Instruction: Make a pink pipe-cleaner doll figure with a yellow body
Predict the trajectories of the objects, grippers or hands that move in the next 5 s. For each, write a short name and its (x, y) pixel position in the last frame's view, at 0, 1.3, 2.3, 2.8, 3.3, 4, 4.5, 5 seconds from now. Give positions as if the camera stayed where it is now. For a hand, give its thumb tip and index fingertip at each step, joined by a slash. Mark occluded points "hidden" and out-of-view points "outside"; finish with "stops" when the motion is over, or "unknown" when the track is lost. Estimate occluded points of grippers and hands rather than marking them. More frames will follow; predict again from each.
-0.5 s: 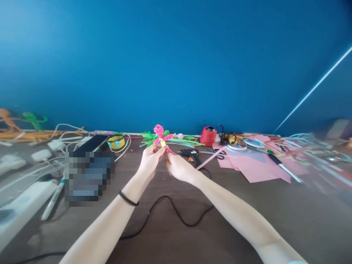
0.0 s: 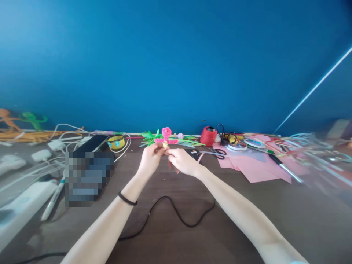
pink pipe-cleaner doll with yellow body: (165, 142) (162, 141) (160, 140) (157, 139) (159, 140) (160, 138) (156, 140) (160, 141)
light pink pipe cleaner: (200, 157) (205, 152) (198, 158) (211, 211) (197, 175) (192, 149) (199, 197) (202, 177)
left hand: (167, 149)/(169, 149) (167, 148)/(167, 147) (164, 146)/(165, 148) (161, 146)/(161, 146) (163, 146)/(163, 147) (165, 145)/(165, 146) (161, 145)/(160, 147) (163, 147)/(164, 148)
right hand: (171, 158)/(165, 164) (173, 144)/(176, 146) (167, 154)/(165, 155) (162, 165)/(160, 157) (171, 144)/(164, 149) (170, 153)/(168, 158) (162, 167)/(160, 164) (174, 143)/(168, 150)

